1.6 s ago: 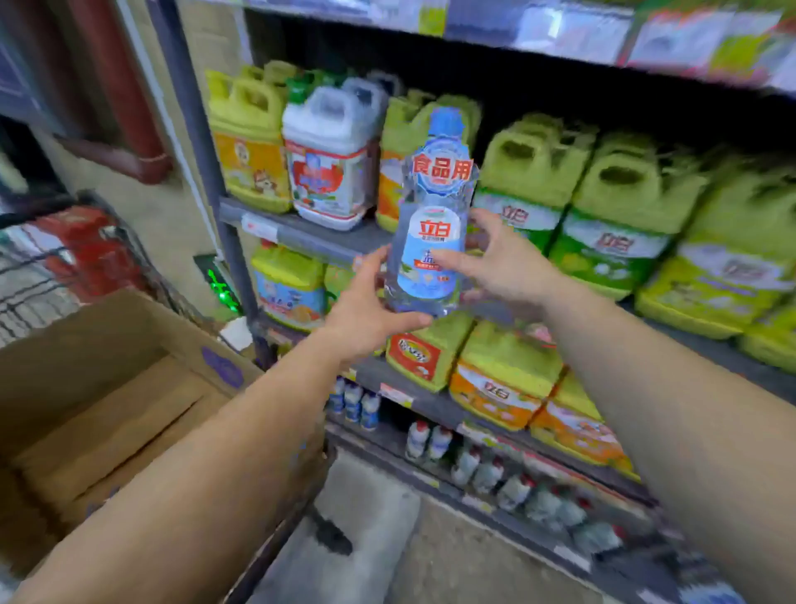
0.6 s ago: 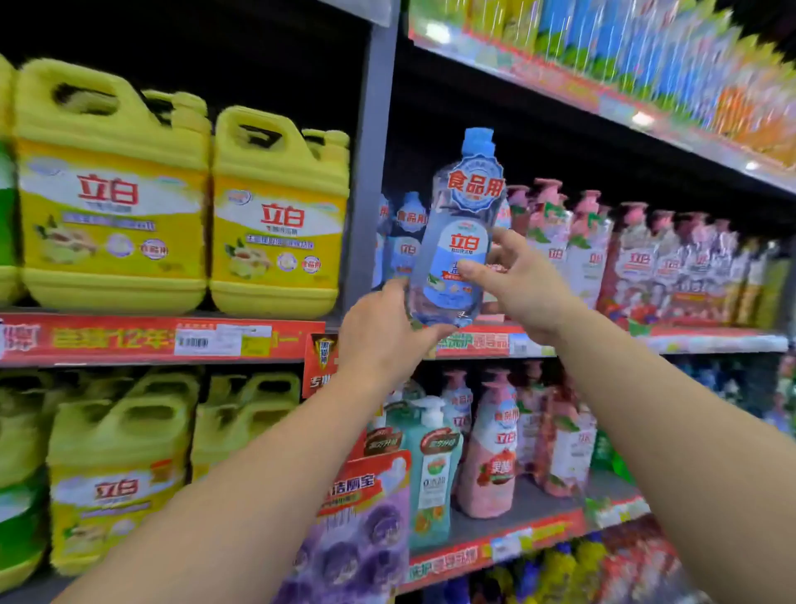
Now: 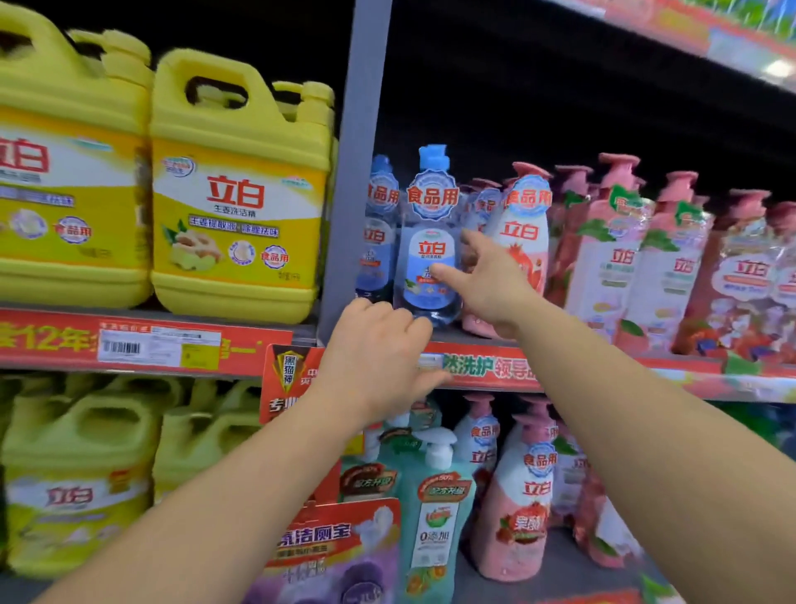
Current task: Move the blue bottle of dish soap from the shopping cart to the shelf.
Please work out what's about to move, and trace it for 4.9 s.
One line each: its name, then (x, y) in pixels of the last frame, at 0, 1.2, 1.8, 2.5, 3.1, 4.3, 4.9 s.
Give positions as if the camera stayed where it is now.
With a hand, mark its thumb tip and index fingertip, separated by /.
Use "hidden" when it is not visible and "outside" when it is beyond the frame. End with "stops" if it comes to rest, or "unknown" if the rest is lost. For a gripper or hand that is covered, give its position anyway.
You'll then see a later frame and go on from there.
left hand: (451, 370)/(404, 347) (447, 367)/(414, 335) (445, 365)/(410, 338) (446, 366)/(419, 321) (401, 330)/(376, 294) unknown
right hand: (432, 265)/(444, 232) (519, 285)/(523, 311) (430, 302)/(427, 301) (422, 311)/(416, 289) (408, 279)/(397, 272) unknown

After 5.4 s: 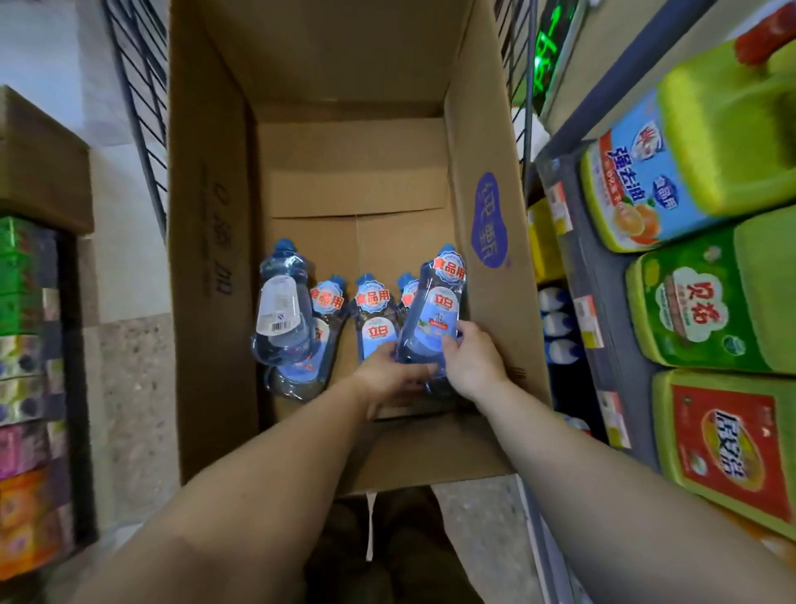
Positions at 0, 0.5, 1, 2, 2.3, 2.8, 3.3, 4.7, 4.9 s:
blue dish soap bottle: (433, 318) (419, 336) (456, 274) hidden hidden hidden hidden hidden hidden
left hand: (439, 371)/(424, 355) (403, 380)/(405, 370) (414, 373)/(422, 331) unknown
right hand: (445, 333)/(449, 330) (418, 330)/(422, 332) (439, 310)/(470, 271) unknown

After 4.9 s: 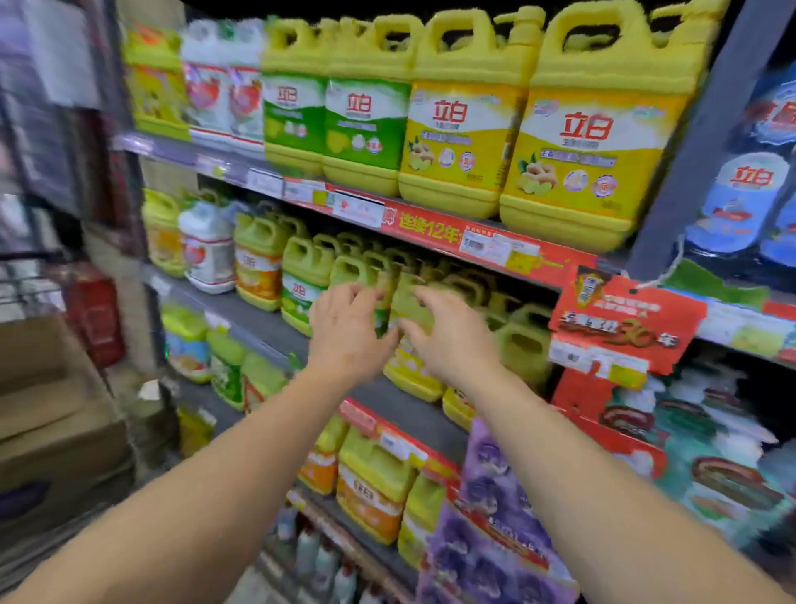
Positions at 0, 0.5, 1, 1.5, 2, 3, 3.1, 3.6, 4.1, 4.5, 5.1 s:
blue dish soap bottle: outside outside outside outside outside (5, 475) (7, 474) outside (32, 313) (172, 322) (533, 331)
blue dish soap bottle: (32, 450) (32, 450) (32, 450) (32, 450) (51, 454) (55, 476) (55, 474) (14, 408) (98, 308) (241, 327) (782, 374)
left hand: (400, 324)/(378, 299) (57, 378)/(38, 356) outside outside (22, 491)/outside (33, 495)/(2, 515) (33, 495)/(8, 512) outside (57, 343)/(57, 330) (188, 368)/(196, 347) (547, 410)/(545, 372)
right hand: (401, 318)/(408, 286) (59, 377)/(79, 334) outside (27, 415)/(33, 399) (49, 462)/(61, 444) (35, 490)/(64, 479) (38, 488)/(60, 477) (9, 421)/(23, 409) (83, 330)/(105, 322) (220, 357)/(236, 342) (698, 410)/(722, 397)

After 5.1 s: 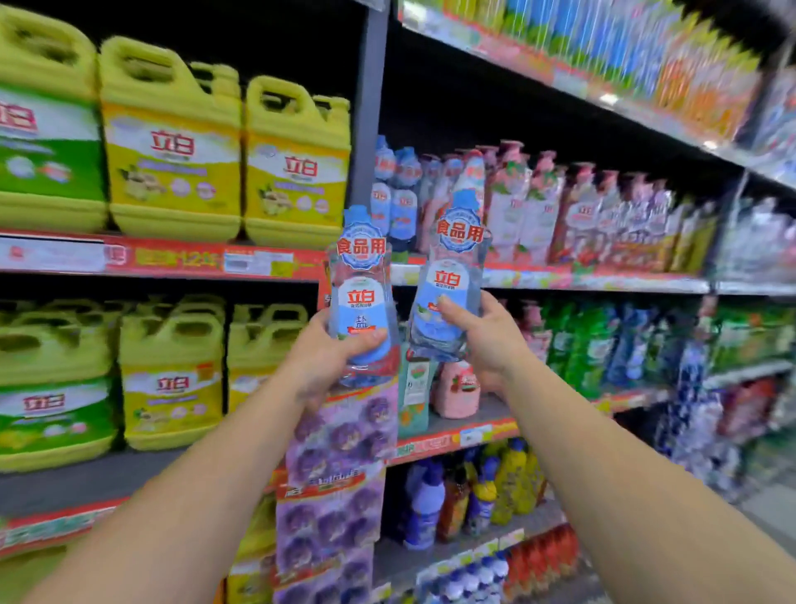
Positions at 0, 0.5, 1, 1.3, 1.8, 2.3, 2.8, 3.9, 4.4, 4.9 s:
blue dish soap bottle: (362, 299) (387, 234) (398, 216) (404, 219) (394, 218) (393, 223) (395, 226) (394, 195) (387, 195) (380, 195)
blue dish soap bottle: (449, 279) (455, 196) (410, 199) (419, 201) (419, 201) (416, 202) (410, 201) (424, 194) stops
left hand: (382, 340)/(371, 322) (408, 262)/(397, 250) (423, 241)/(399, 229) (436, 244)/(400, 235) (420, 245)/(393, 234) (418, 250)/(390, 241) (420, 250)/(390, 242) (393, 267)/(364, 243) stops
right hand: (436, 305)/(438, 296) (447, 212)/(449, 210) (408, 212)/(412, 212) (431, 217)/(440, 188) (417, 236)/(404, 227) (414, 237)/(400, 224) (405, 239)/(392, 225) (395, 218)/(396, 204) (384, 231)/(394, 208) (376, 226)/(389, 207)

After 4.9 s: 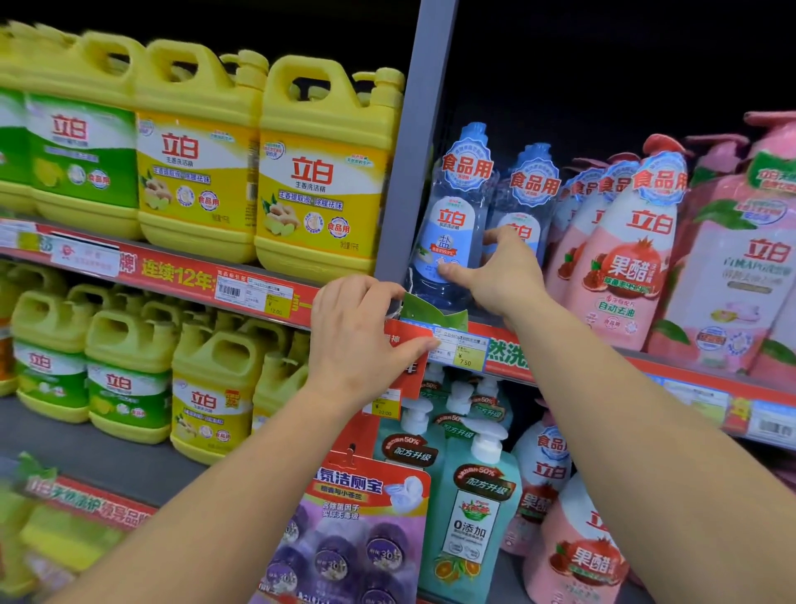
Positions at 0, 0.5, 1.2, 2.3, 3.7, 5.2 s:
blue dish soap bottle: (453, 220) (470, 201) stops
blue dish soap bottle: hidden hidden hidden outside outside (340, 261)
blue dish soap bottle: hidden hidden hidden outside outside (478, 290)
left hand: (435, 336)/(397, 297) (327, 305)/(297, 281) outside outside outside (365, 321)/(397, 298)
right hand: (436, 265)/(476, 239) (339, 256)/(335, 238) outside outside outside (469, 329)/(487, 307)

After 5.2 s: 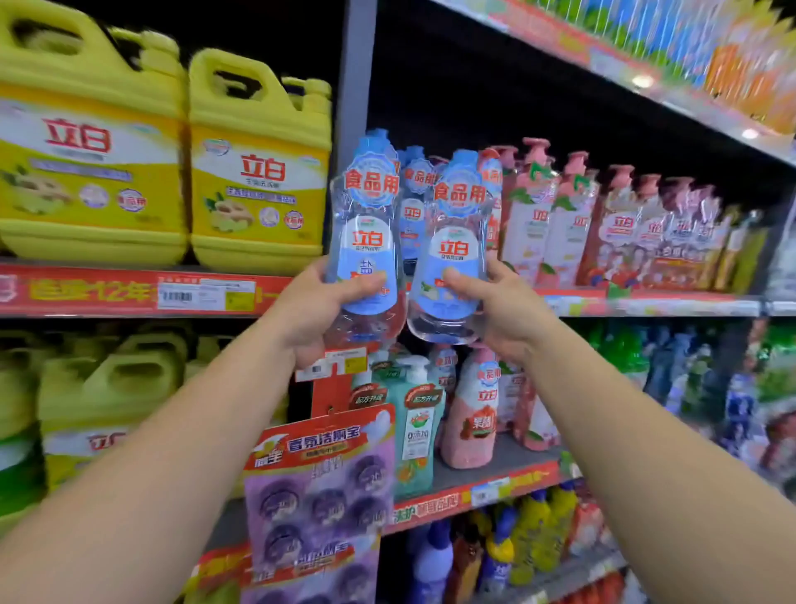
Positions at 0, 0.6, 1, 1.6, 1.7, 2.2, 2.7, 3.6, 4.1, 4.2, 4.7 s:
blue dish soap bottle: (367, 243) (418, 214) (435, 223) (423, 223) (425, 222) (441, 200) (426, 201) (418, 207) (419, 206) (421, 207) (427, 206)
blue dish soap bottle: (451, 252) (440, 199) (425, 212) (432, 214) (433, 214) (441, 210) (441, 210) (441, 210) (441, 210) (441, 210) (429, 212)
left hand: (386, 284)/(382, 268) (421, 246)/(377, 231) (421, 259)/(389, 242) (414, 258)/(385, 242) (415, 257)/(386, 241) (417, 232)/(390, 222) (378, 235)/(363, 215) (393, 249)/(377, 204) (389, 252)/(368, 209) (389, 252)/(366, 210) (397, 255)/(365, 210)
right hand: (443, 278)/(442, 263) (425, 215)/(437, 209) (425, 228)/(447, 204) (431, 245)/(422, 234) (431, 245)/(422, 236) (409, 242)/(397, 226) (395, 231)/(387, 217) (392, 245)/(407, 209) (391, 240)/(399, 219) (408, 236)/(407, 226) (422, 251)/(409, 250)

